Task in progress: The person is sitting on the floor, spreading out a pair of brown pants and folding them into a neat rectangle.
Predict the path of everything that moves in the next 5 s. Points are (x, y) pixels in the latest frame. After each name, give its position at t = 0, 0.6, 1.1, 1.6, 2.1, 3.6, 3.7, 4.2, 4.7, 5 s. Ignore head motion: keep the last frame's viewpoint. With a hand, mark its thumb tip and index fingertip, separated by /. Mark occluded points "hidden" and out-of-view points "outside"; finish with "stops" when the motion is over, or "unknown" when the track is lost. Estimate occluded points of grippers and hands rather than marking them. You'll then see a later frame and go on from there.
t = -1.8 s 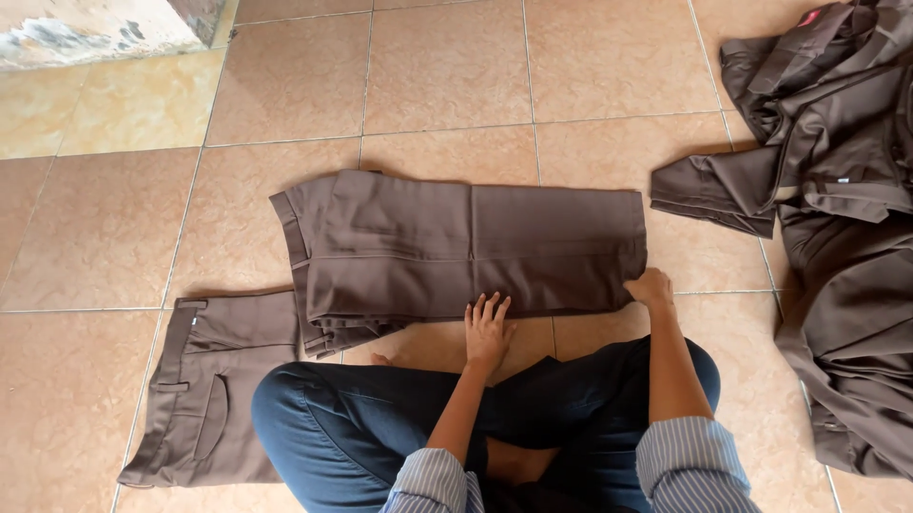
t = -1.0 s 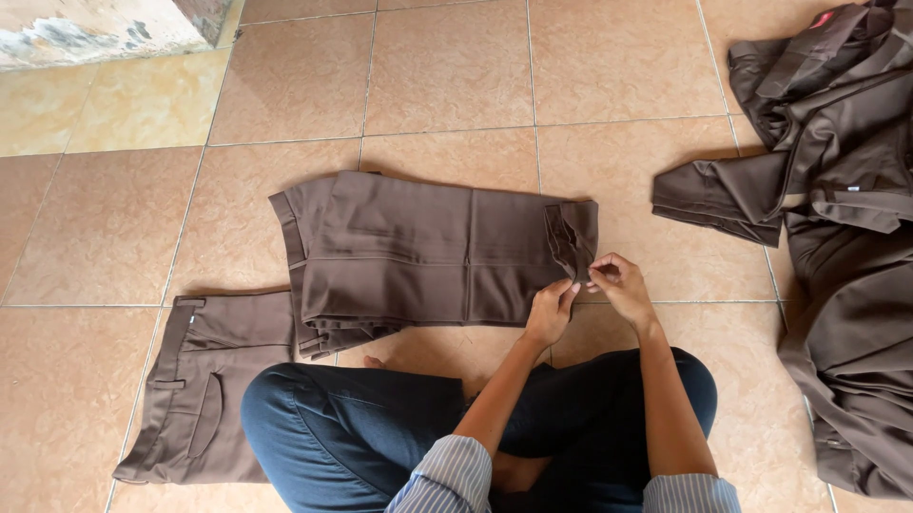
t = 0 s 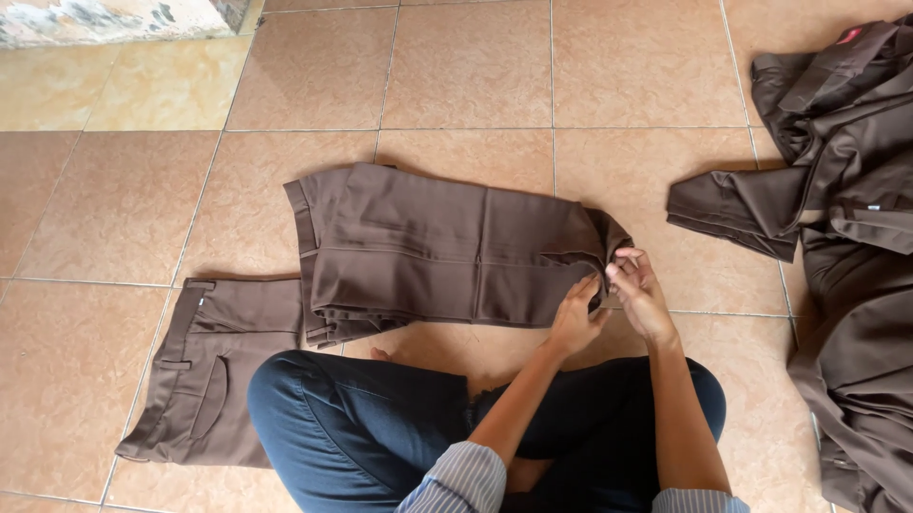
brown pants: (449, 254) (494, 248) (515, 259) (527, 256) (543, 254) (544, 276) (544, 281) (530, 272) (524, 275) (518, 270)
left hand: (614, 312)/(610, 277) (503, 304)/(510, 278) (514, 305)/(522, 287) (478, 320)/(472, 304) (374, 305)/(398, 290) (443, 264)/(404, 250) (495, 290)/(477, 256) (456, 288)/(443, 261) (457, 284)/(440, 263) (556, 274)/(548, 247)
right hand: (605, 273)/(618, 252) (762, 257)/(783, 233) (605, 317)/(642, 255) (662, 282)/(634, 267) (689, 300)/(669, 284) (633, 336)/(641, 315) (630, 322)/(649, 299) (690, 265)/(708, 257) (679, 266)/(682, 264) (645, 259)/(645, 255)

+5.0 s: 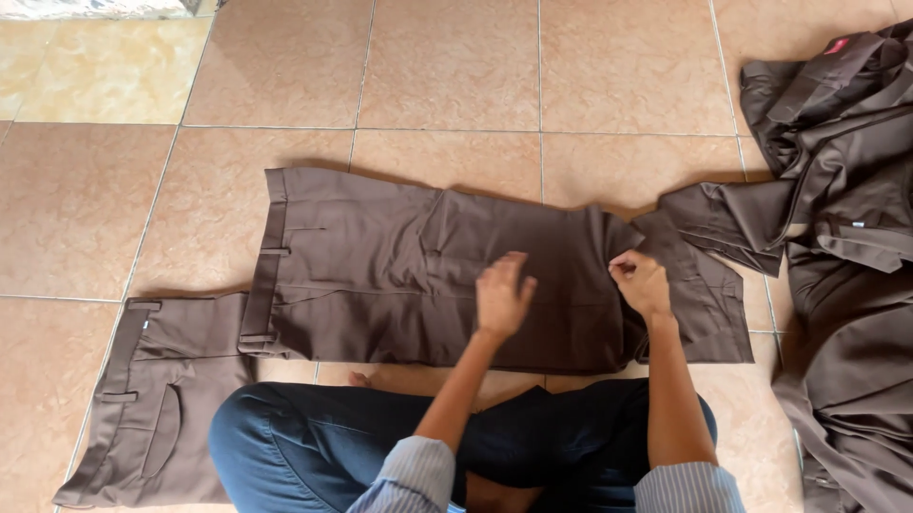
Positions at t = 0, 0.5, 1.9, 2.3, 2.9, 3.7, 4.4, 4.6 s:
brown pants: (492, 278) (493, 277) (501, 286) (481, 271) (513, 272) stops
left hand: (530, 285)/(522, 257) (560, 332)/(550, 287) (299, 298)/(278, 359) (243, 288)/(238, 314) (445, 278)/(412, 259) stops
right hand: (618, 268)/(618, 264) (703, 280)/(720, 285) (587, 265)/(608, 245) (577, 264)/(592, 240) (673, 246)/(689, 235) (785, 283)/(814, 265) (710, 290)/(746, 274) (696, 312)/(719, 284)

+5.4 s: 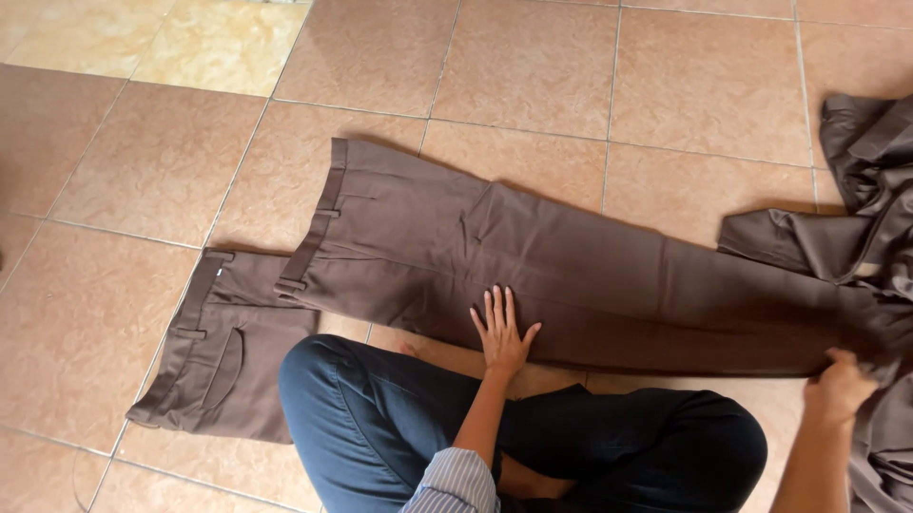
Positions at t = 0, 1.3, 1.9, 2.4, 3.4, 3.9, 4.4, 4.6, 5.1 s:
brown pants: (564, 285) (545, 272) (549, 277) (553, 284) (576, 293) (576, 290) (573, 289) (570, 286) (560, 284)
left hand: (539, 322)/(505, 289) (398, 242)/(374, 228) (430, 251)/(405, 222) (324, 290)/(300, 285) (438, 259)/(425, 248) (366, 241)/(368, 242) (373, 232)/(365, 228) (354, 228)/(349, 227) (301, 243)/(310, 250)
right hand: (839, 353)/(850, 358) (618, 342)/(633, 289) (618, 348)/(634, 292) (621, 343)/(636, 290) (436, 273)/(435, 244) (463, 223)/(464, 208) (447, 296)/(443, 259) (502, 267)/(505, 263) (467, 344)/(488, 340)

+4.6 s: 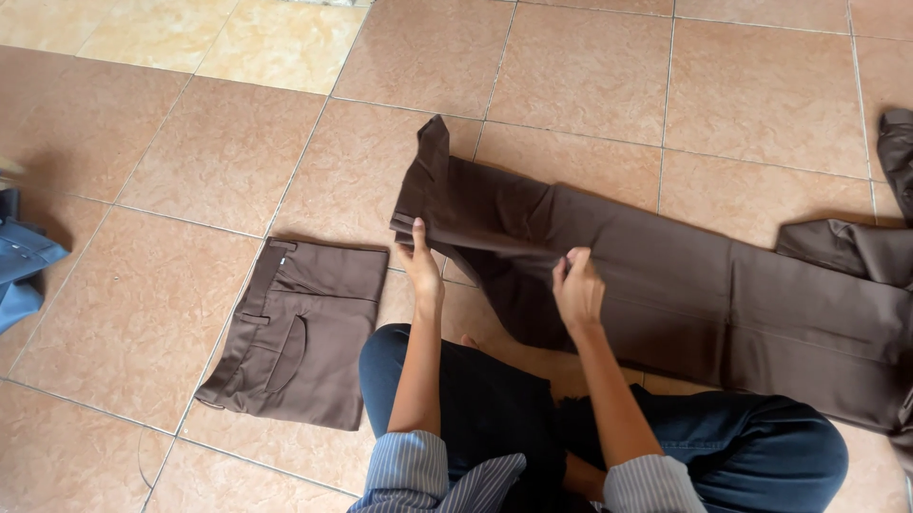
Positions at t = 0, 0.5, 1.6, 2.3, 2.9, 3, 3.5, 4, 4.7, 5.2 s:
brown pants: (635, 285) (619, 284) (601, 269) (603, 275) (604, 276) (605, 277) (609, 278) (558, 265) (544, 263) (546, 265)
left hand: (420, 219)/(411, 219) (361, 233)/(366, 241) (552, 318)/(563, 292) (584, 336)/(601, 308) (617, 363)/(646, 341) (617, 364)/(646, 341) (647, 359)/(651, 336) (696, 285)/(669, 277) (664, 301)/(660, 278) (682, 325)/(670, 283)
right hand: (560, 265)/(564, 261) (518, 341)/(538, 339) (631, 321)/(628, 318) (771, 393)/(761, 383) (887, 379)/(868, 404) (907, 383)/(905, 398) outside (719, 332)/(690, 313) (741, 326)/(774, 319) (748, 311)/(778, 323)

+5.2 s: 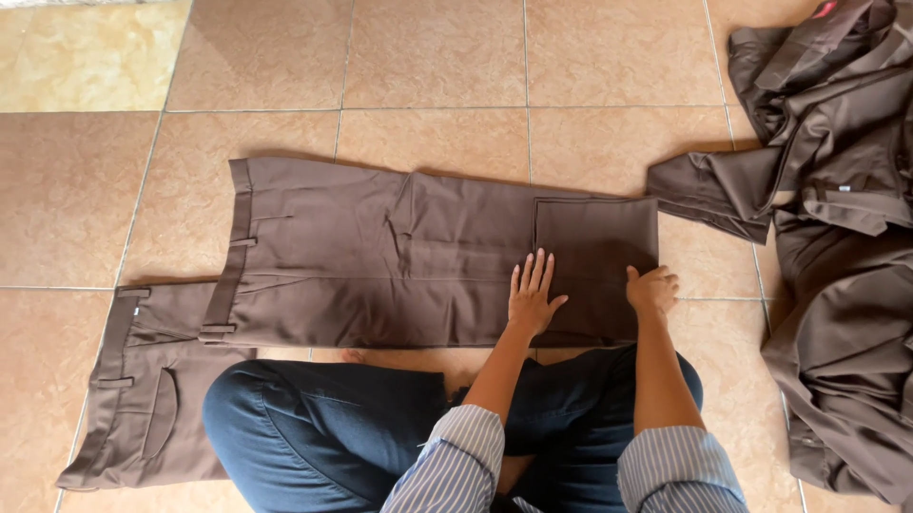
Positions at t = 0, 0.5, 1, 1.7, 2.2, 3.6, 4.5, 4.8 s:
brown pants: (439, 259) (470, 270) (435, 270) (434, 266) (469, 276) (467, 274) (474, 285) (470, 293)
left hand: (567, 296)/(551, 258) (607, 313)/(593, 277) (495, 237)/(490, 234) (478, 286)/(463, 255) (528, 301)/(515, 273) (421, 261)/(408, 241) (415, 263)/(406, 265) (408, 298)/(392, 291)
right hand: (632, 268)/(659, 274) (667, 244)/(679, 252) (495, 269)/(507, 255) (559, 273)/(597, 268) (588, 251)/(603, 243) (526, 262)/(539, 237) (562, 270)/(565, 274) (539, 281)/(556, 275)

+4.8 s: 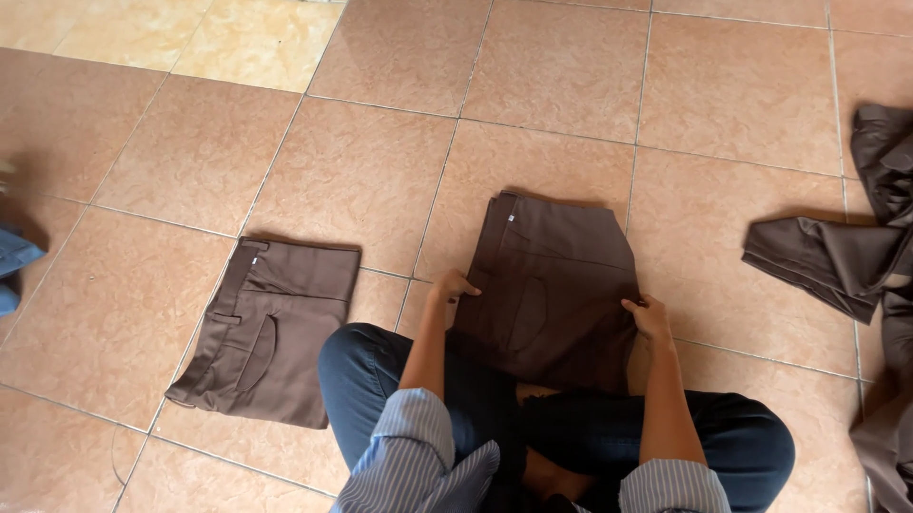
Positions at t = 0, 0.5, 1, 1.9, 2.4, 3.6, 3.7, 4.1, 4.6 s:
brown pants: (549, 294) (557, 290) (552, 296) (174, 206) (219, 327) (329, 315) stops
crumpled brown pants: (887, 435) (887, 435) (887, 435) (887, 435) (887, 435) (887, 435) (887, 435) outside outside
left hand: (486, 287)/(468, 279) (495, 274)/(478, 269) (505, 280)/(493, 279) (239, 175)/(232, 170) (241, 308)/(232, 306) (567, 362)/(569, 346) (579, 381)/(580, 368) (571, 385)/(571, 383) (570, 386)/(568, 384)
right hand: (617, 297)/(635, 295) (628, 300)/(631, 286) (606, 293)/(623, 298) (403, 193)/(405, 181) (354, 316)/(372, 301) (809, 350)/(796, 333) (881, 389)/(877, 372) outside outside

